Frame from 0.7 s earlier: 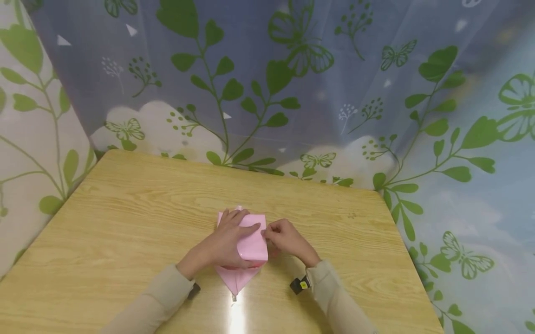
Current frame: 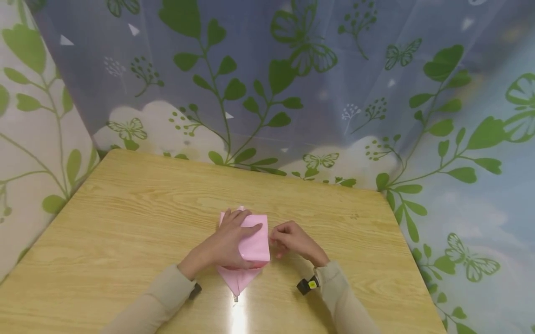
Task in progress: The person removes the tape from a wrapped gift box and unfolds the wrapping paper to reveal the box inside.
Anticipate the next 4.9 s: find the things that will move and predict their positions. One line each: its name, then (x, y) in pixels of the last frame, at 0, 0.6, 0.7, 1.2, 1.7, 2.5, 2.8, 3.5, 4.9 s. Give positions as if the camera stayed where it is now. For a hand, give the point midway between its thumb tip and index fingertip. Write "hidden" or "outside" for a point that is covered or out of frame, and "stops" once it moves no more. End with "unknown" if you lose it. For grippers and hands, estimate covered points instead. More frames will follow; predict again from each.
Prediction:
pink wrapping paper: (247, 250) (247, 250) (247, 250) (247, 250) (245, 250) (236, 255) (236, 255) (232, 244) (228, 244)
left hand: (262, 241) (262, 240) (262, 241) (261, 239) (253, 234) (234, 223) (228, 240) (191, 234) (177, 247)
right hand: (272, 236) (279, 238) (279, 239) (276, 239) (275, 238) (238, 238) (237, 238) (277, 246) (289, 260)

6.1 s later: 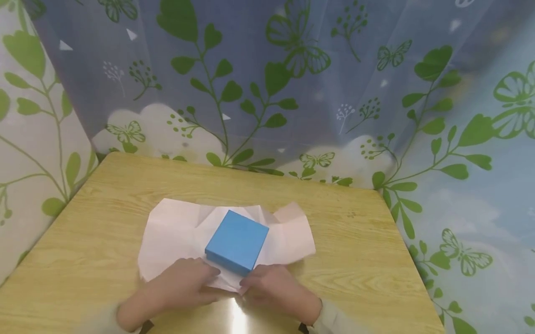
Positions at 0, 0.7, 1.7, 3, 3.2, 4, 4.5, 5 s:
left hand: (220, 286) (237, 288) (238, 277) (237, 272) (237, 273) (238, 273) stops
right hand: (247, 286) (245, 287) (243, 289) (243, 284) (241, 287) (245, 280) (241, 275) (239, 272)

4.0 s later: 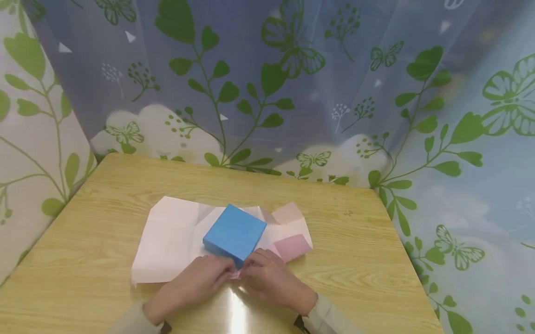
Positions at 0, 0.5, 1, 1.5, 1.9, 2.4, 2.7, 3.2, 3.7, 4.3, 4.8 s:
left hand: (236, 270) (238, 269) (236, 266) (237, 263) (236, 259) (237, 261) (240, 262) (241, 267) (243, 273) (244, 268) (243, 268)
right hand: (243, 278) (240, 273) (237, 270) (241, 271) (240, 268) (244, 273) (245, 276) (244, 277) (249, 281) stops

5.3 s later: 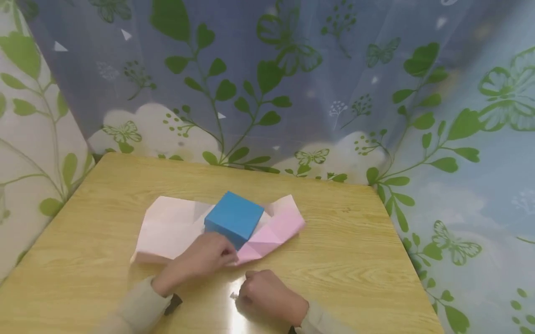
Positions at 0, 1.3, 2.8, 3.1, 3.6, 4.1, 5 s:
right hand: (250, 288) (247, 268) (251, 261) (255, 262) (260, 260) (261, 268) (252, 256)

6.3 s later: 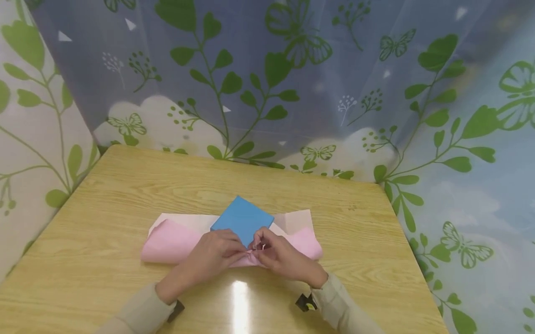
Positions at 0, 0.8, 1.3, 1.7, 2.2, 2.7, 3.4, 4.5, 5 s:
left hand: (249, 251) (249, 253) (249, 253) (248, 254) (249, 254) (248, 255) (248, 257) (256, 263) (254, 264)
right hand: (257, 247) (259, 250) (265, 252) (267, 253) (270, 255) (271, 256) (274, 259) (272, 261) (273, 265)

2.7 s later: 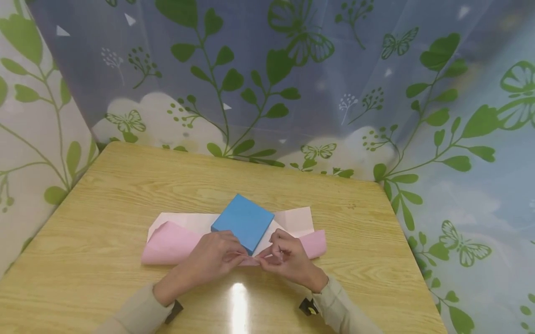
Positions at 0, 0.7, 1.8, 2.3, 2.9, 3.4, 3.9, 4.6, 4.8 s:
pink wrapping paper: (231, 239) (232, 239) (233, 242) (234, 243) (235, 243) (235, 244) (235, 243) (235, 255) (235, 262)
left hand: (248, 253) (248, 255) (256, 261) (255, 262) (254, 261) (254, 261) (254, 261) (241, 301) (232, 317)
right hand: (272, 255) (275, 257) (273, 259) (273, 264) (277, 264) (276, 265) (276, 266) (280, 290) (278, 299)

